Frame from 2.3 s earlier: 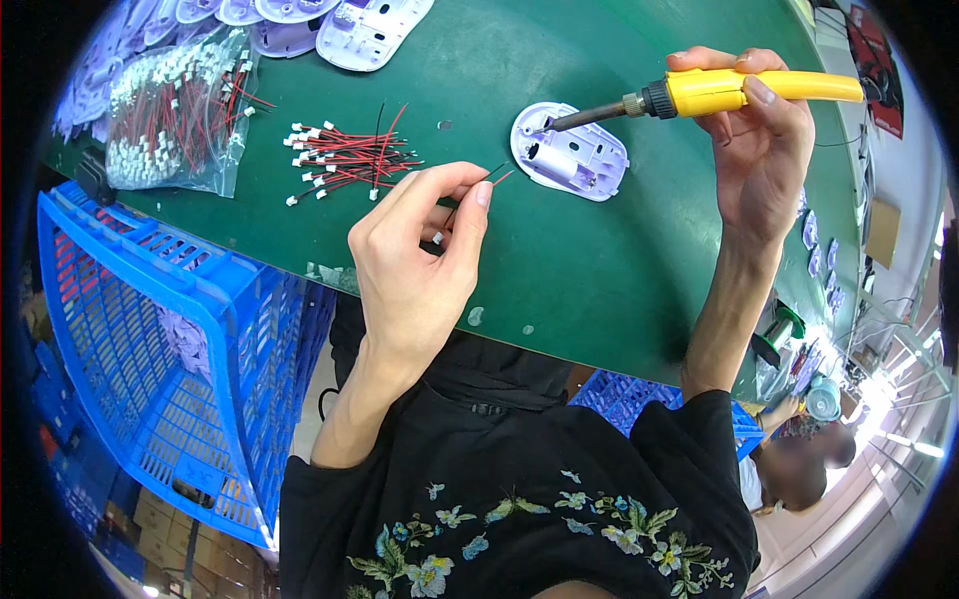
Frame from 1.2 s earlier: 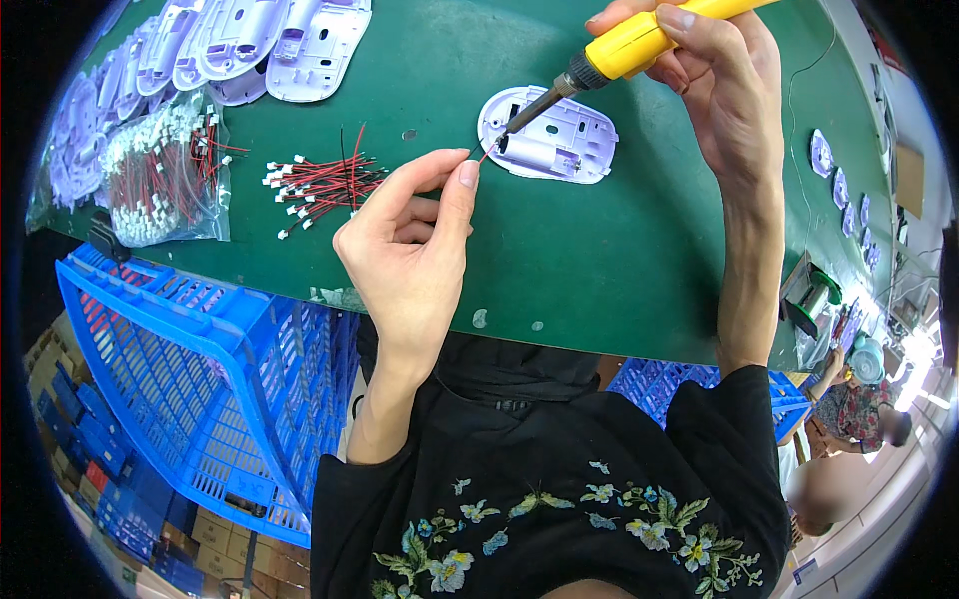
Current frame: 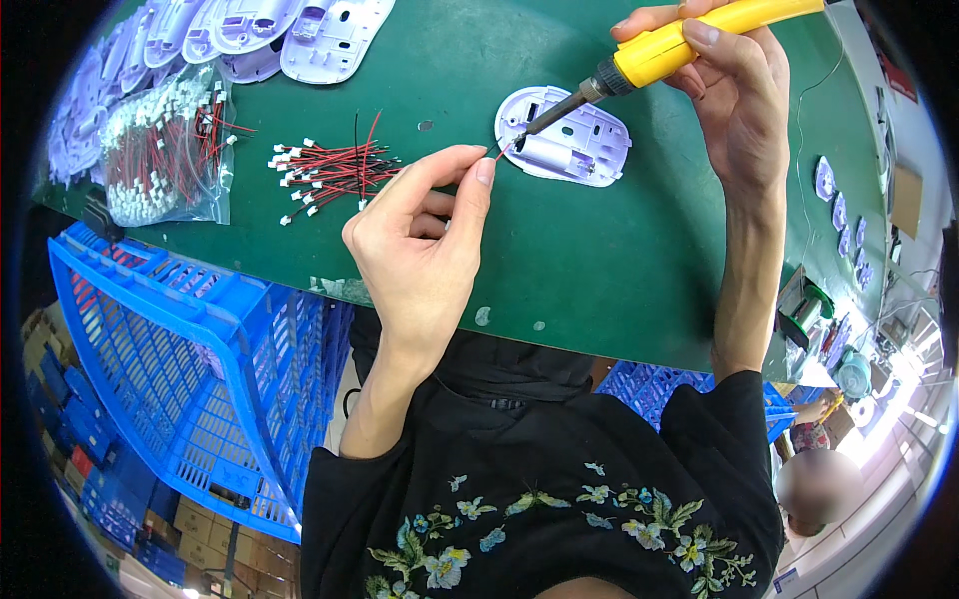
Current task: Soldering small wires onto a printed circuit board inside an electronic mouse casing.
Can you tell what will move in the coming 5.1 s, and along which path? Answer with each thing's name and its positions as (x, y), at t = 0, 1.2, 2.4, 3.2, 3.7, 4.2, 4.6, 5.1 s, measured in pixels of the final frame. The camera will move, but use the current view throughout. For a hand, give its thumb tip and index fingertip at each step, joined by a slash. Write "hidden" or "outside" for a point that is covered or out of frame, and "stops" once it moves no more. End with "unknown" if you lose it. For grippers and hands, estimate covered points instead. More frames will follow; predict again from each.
yellow soldering iron: (659, 52) (667, 58) (674, 62) (678, 67) (679, 68) (681, 69) (678, 67) (717, 43)
right hand: (684, 23)/(678, 2) (690, 38)/(683, 7) (725, 62)/(691, 19) (720, 73)/(690, 17) (726, 81)/(704, 17) (724, 84)/(705, 17) (719, 79)/(701, 16) (760, 54)/outside

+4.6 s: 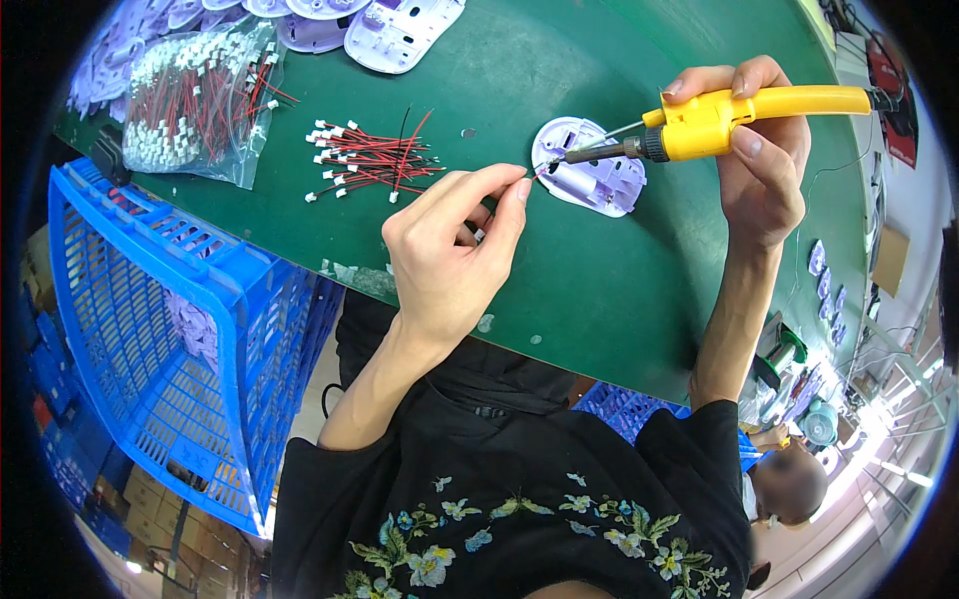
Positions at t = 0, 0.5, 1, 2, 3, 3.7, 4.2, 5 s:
yellow soldering iron: (704, 123) (741, 106) (767, 88) (696, 104) (677, 103) stops
red and black wire with white connector: (518, 184) (508, 179) (480, 176) (498, 175) (504, 177) hidden hidden (505, 177)
left hand: (517, 187)/(517, 175) (507, 182)/(504, 167) (482, 177)/(478, 163) (497, 177)/(494, 163) (505, 179)/(499, 166) unknown
right hand: (738, 138)/(732, 81) (776, 122)/(763, 41) (838, 90)/(774, 44) (707, 82)/(738, 59) (689, 82)/(716, 61) (689, 83)/(722, 62) (695, 91)/(732, 65) (695, 90)/(724, 65)

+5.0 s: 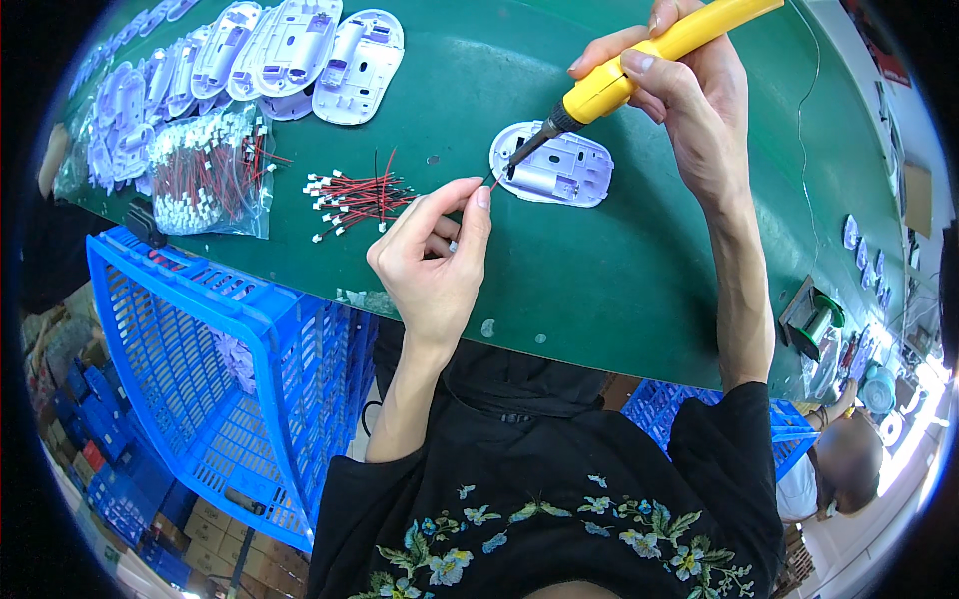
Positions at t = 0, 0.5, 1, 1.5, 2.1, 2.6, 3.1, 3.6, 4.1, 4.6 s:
yellow soldering iron: (614, 82) (614, 81) (615, 83) (612, 82) (613, 82) (613, 82) (614, 81) (614, 82) (645, 70) (624, 78)
right hand: (622, 61)/(648, 26) (622, 58)/(648, 26) (618, 65)/(650, 27) (617, 65)/(648, 26) (618, 63)/(650, 26) (618, 64)/(647, 25) (618, 62)/(647, 25) (617, 61)/(647, 26) (653, 47)/(680, 15) (631, 55)/(662, 19)

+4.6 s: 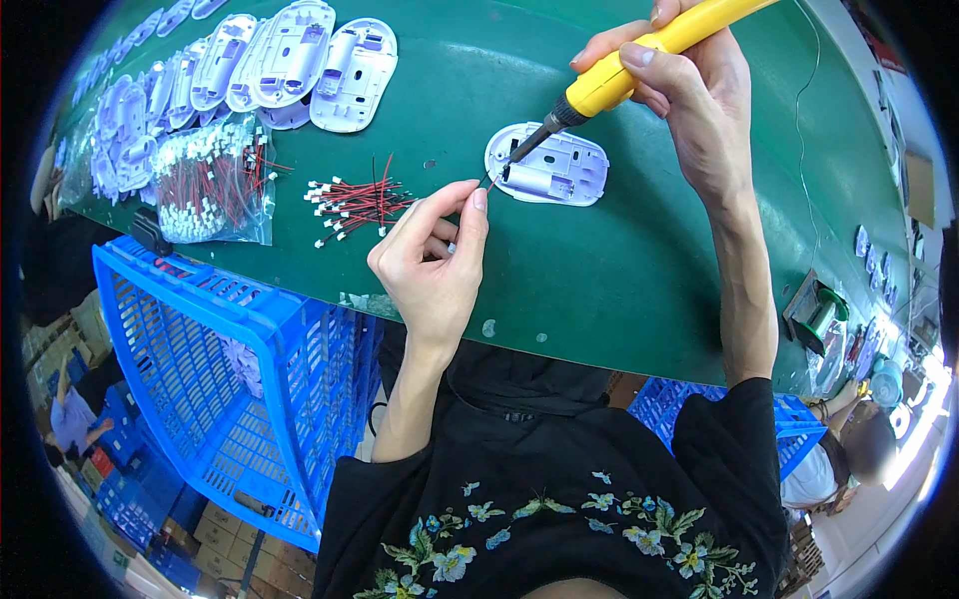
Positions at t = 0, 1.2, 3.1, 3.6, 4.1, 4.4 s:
yellow soldering iron: (614, 76) (596, 83) (595, 85) (600, 83) (609, 75) (610, 72)
right hand: (620, 53)/(650, 16) (593, 58)/(623, 25) (601, 51)/(623, 24) (607, 51)/(631, 18) (620, 45)/(645, 15) (617, 46)/(647, 9)

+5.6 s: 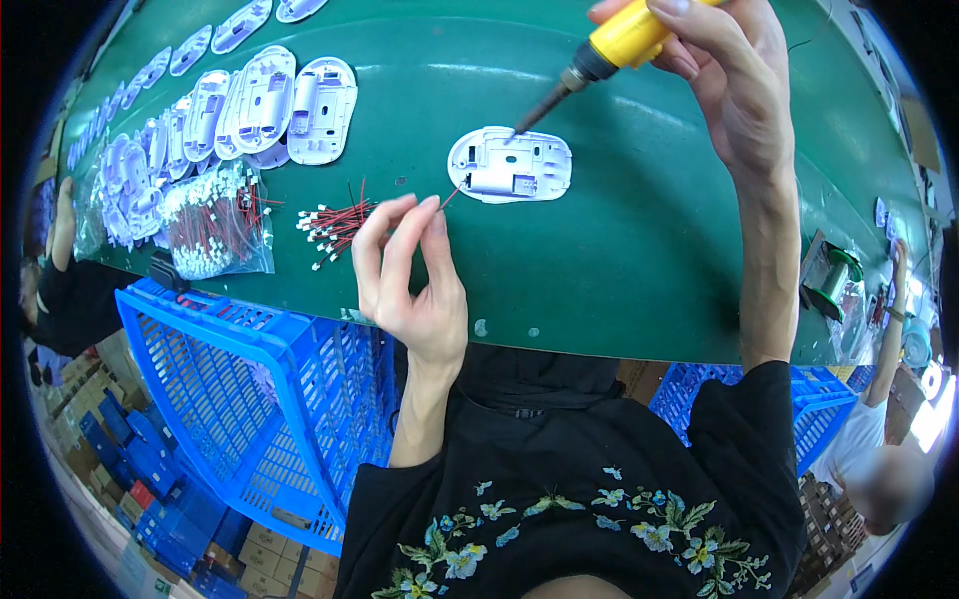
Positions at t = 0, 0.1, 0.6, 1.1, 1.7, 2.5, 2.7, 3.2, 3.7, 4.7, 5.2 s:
yellow soldering iron: (629, 34) (654, 57) (638, 82) (618, 87) (616, 87) (620, 90) (620, 88) (619, 89) (620, 89) (618, 93) (613, 94)
red and black wire with white connector: (436, 211) (461, 210) (500, 243) (504, 247) (503, 249) (503, 251) (503, 251) hidden hidden (504, 248) (504, 251)
left hand: (439, 210)/(430, 190) (468, 218)/(463, 196) (519, 220)/(514, 208) (524, 214)/(519, 202) unknown
right hand: outside (661, 16)/outside (648, 44)/(662, 0) (634, 33)/outside (638, 41)/(659, 0) (632, 41)/outside (634, 42)/outside (634, 48)/outside (627, 40)/outside (626, 47)/outside (626, 49)/(654, 1)

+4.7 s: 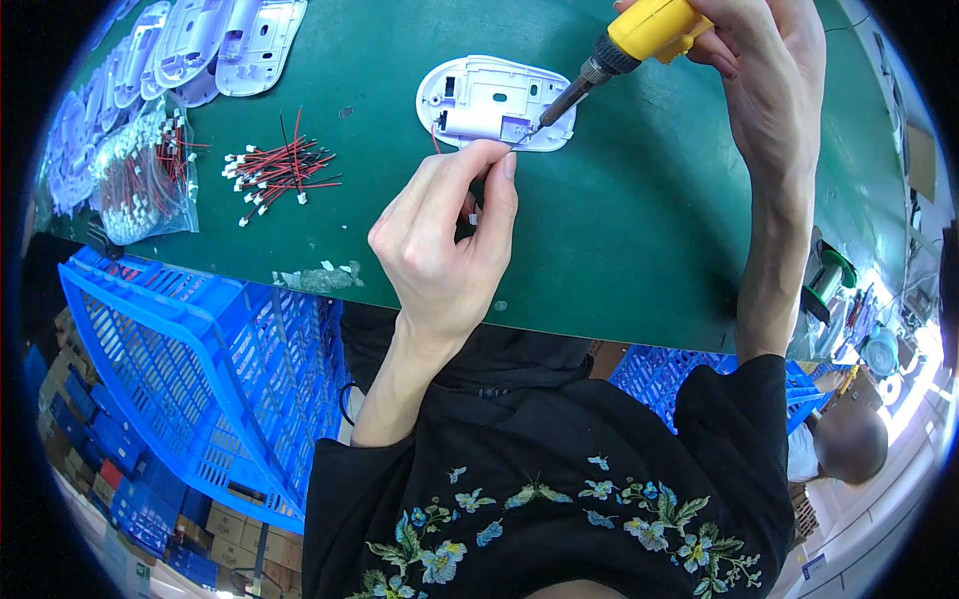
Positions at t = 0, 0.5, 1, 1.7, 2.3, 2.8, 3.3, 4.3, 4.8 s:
yellow soldering iron: (649, 25) (640, 27) (638, 28) (641, 26) (641, 26) (689, 9) (718, 1) hidden hidden
lavender mouse casing: (496, 103) (496, 103) (496, 103) (496, 103) (496, 103) (496, 103) (499, 106) (186, 338) hidden

